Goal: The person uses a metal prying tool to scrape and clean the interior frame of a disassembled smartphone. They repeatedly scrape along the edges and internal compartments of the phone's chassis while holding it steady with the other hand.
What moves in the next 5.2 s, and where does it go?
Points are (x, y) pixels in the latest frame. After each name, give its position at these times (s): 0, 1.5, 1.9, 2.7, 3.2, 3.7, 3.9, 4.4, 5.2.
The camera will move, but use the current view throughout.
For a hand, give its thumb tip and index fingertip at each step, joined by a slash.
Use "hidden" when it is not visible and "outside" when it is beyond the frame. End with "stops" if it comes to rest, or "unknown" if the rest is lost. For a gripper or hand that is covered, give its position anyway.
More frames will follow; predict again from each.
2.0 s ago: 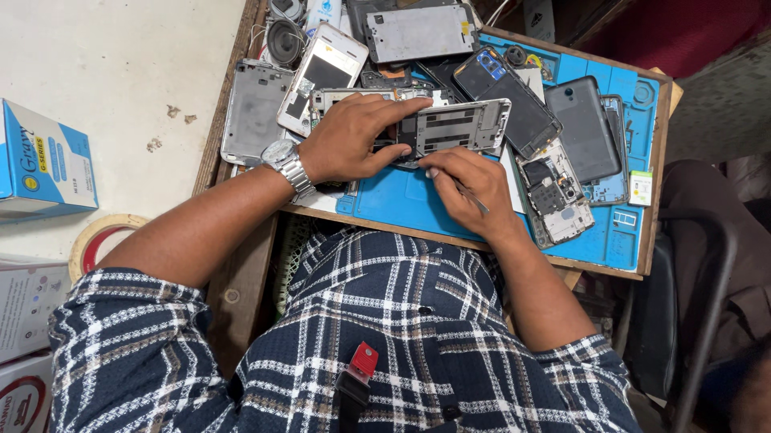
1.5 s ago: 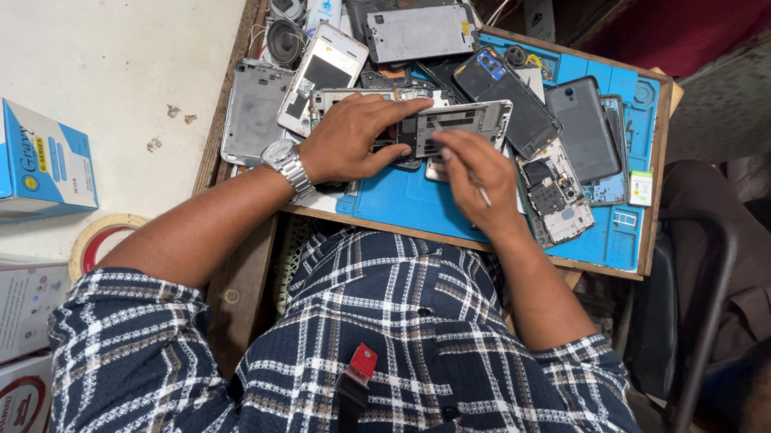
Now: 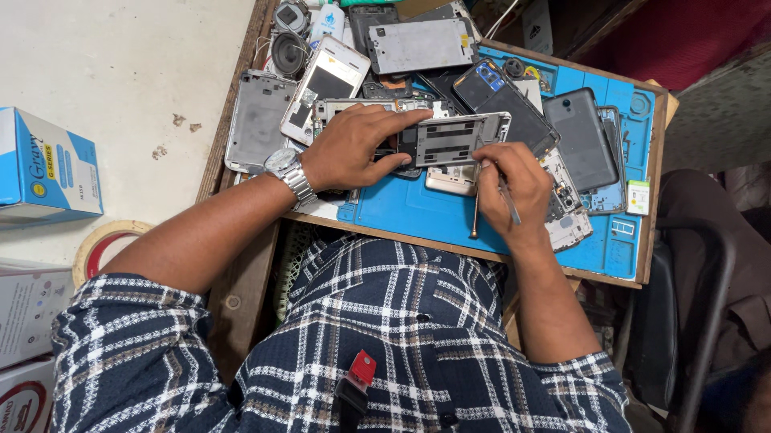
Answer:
thin metal prying tool: (504, 190) (468, 184) (514, 178) (512, 184) (520, 176) (503, 175) (494, 170) (502, 166) (456, 176)
right hand: (491, 160)/(480, 154) (448, 159)/(435, 146) (500, 149)/(490, 135) (500, 157)/(487, 151) (503, 143)/(507, 131) (490, 143)/(483, 134) (483, 144)/(478, 130) (485, 144)/(487, 134) (440, 157)/(439, 127)

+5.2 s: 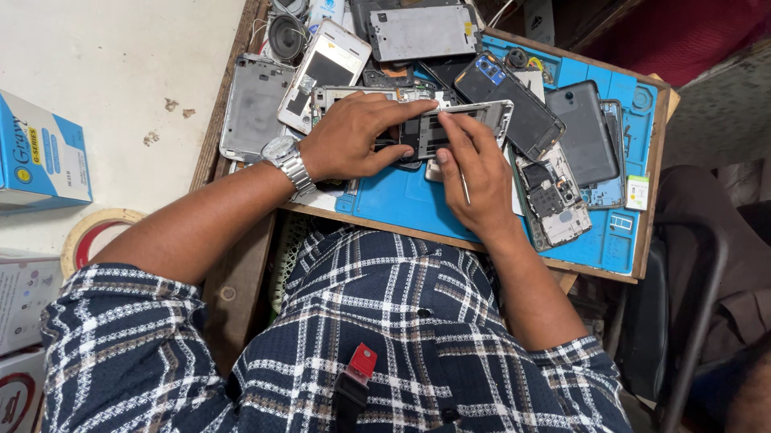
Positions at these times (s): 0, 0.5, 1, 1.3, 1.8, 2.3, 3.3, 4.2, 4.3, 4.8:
thin metal prying tool: (460, 166) (481, 161) (451, 170) (462, 188) (459, 198) (465, 190) (509, 180) (508, 179) (525, 175) (515, 178)
right hand: (444, 147)/(444, 115) (471, 144)/(463, 127) (437, 161)/(425, 139) (441, 166)/(427, 152) (434, 183)/(419, 173) (442, 169)/(429, 162) (492, 160)/(476, 158) (491, 160)/(473, 157) (501, 159)/(482, 155) (498, 160)/(483, 157)

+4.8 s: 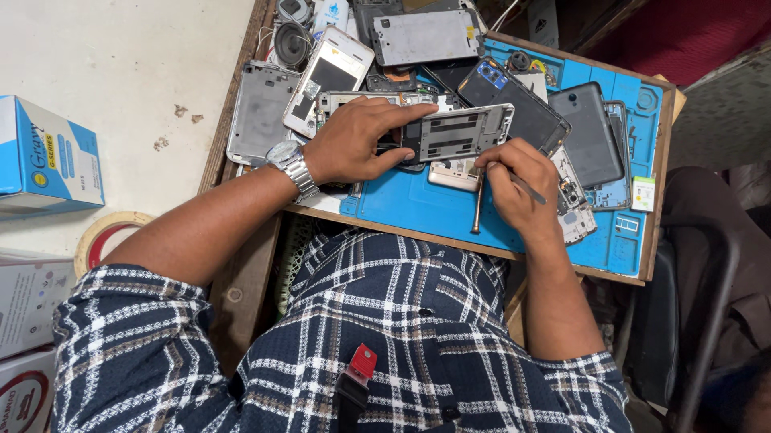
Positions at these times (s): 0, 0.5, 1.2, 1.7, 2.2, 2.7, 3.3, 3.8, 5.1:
thin metal prying tool: (516, 179) (509, 182) (502, 184) (463, 186) (459, 164) (470, 158) (479, 161) (489, 165) (505, 165)
right hand: (498, 162)/(483, 159) (491, 169)/(477, 167) (483, 169)/(469, 168) (430, 168)/(430, 158) (454, 156)/(451, 131) (459, 149)/(454, 133) (468, 150)/(459, 134) (479, 148)/(469, 132) (494, 145)/(484, 129)

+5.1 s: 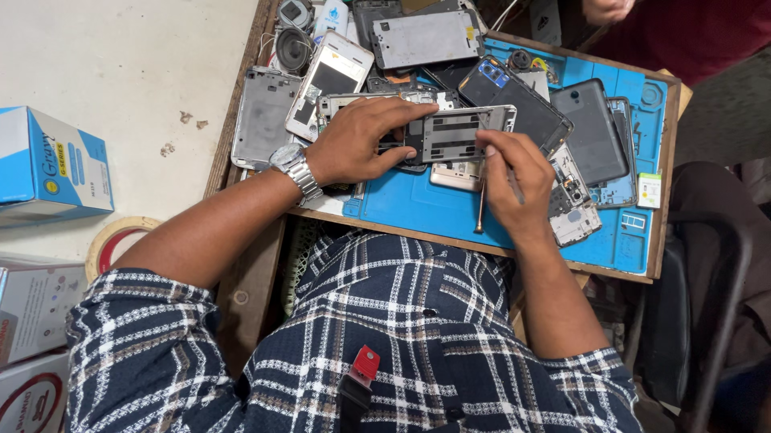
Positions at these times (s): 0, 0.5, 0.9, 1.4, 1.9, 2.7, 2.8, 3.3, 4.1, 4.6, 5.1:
thin metal prying tool: (505, 166) (469, 163) (503, 165) (485, 164) (512, 171) (512, 170) (501, 169) (492, 172) (462, 168) (513, 167) (507, 162)
right hand: (493, 147)/(482, 130) (461, 154)/(449, 138) (493, 144)/(484, 128) (473, 151)/(463, 135) (500, 145)/(489, 134) (499, 147)/(488, 136) (489, 146)/(477, 137) (481, 152)/(468, 140) (455, 157)/(441, 142) (498, 143)/(488, 132) (494, 143)/(487, 132)

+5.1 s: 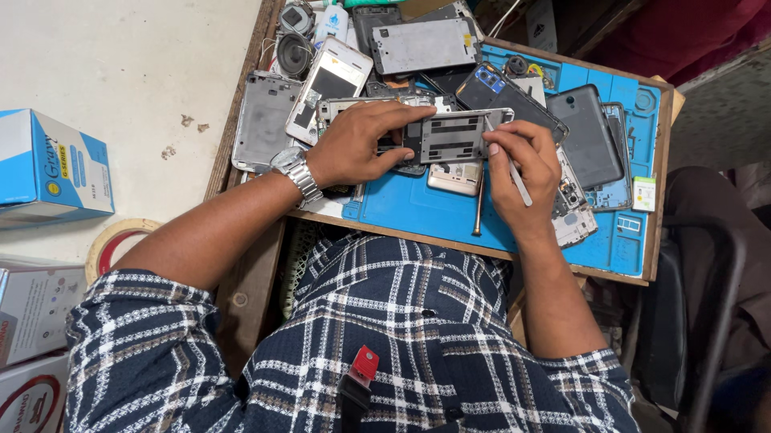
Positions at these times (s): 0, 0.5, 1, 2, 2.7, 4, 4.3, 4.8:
silver smartphone chassis with black strips: (449, 137) (450, 136) (444, 141) (446, 143) (438, 150) (445, 132) stops
thin metal prying tool: (510, 165) (509, 168) (513, 177) (510, 195) (522, 156) (494, 167) (466, 161) (464, 159)
left hand: (411, 159)/(435, 107) (411, 157)/(435, 105) (419, 164)/(433, 122) (405, 160)/(422, 121) (403, 162)/(408, 135) (411, 153)/(433, 102) stops
right hand: (496, 145)/(490, 135) (495, 147)/(487, 136) (500, 156)/(498, 145) (492, 172)/(482, 163) (496, 158)/(498, 148) (478, 145)/(468, 127) (461, 158)/(448, 138) (458, 154)/(444, 137)

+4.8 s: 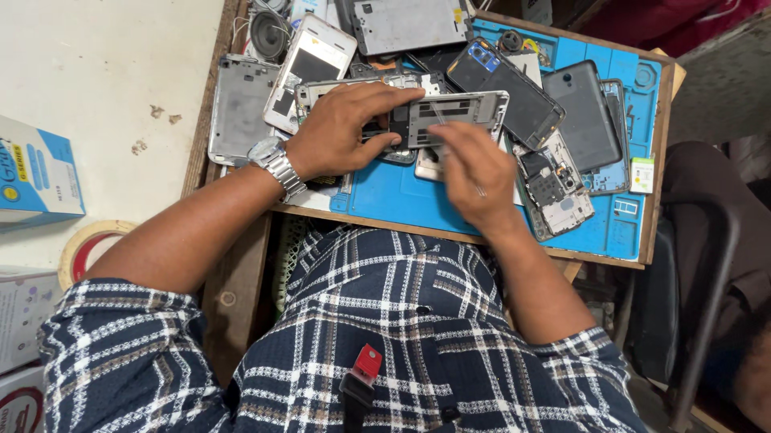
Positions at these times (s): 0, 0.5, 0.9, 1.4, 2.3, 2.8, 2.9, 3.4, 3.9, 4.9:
thin metal prying tool: (459, 153) (438, 159) (456, 181) (456, 182) (456, 183) (464, 182) (474, 179) (464, 181) (477, 179) (480, 177)
right hand: (452, 148)/(437, 130) (432, 157)/(418, 136) (434, 167)/(419, 163) (435, 171)/(419, 165) (432, 170)/(416, 162) (442, 166)/(425, 164) (455, 164)/(437, 162) (443, 167)/(428, 167) (455, 163)/(438, 163) (462, 163)/(443, 164)

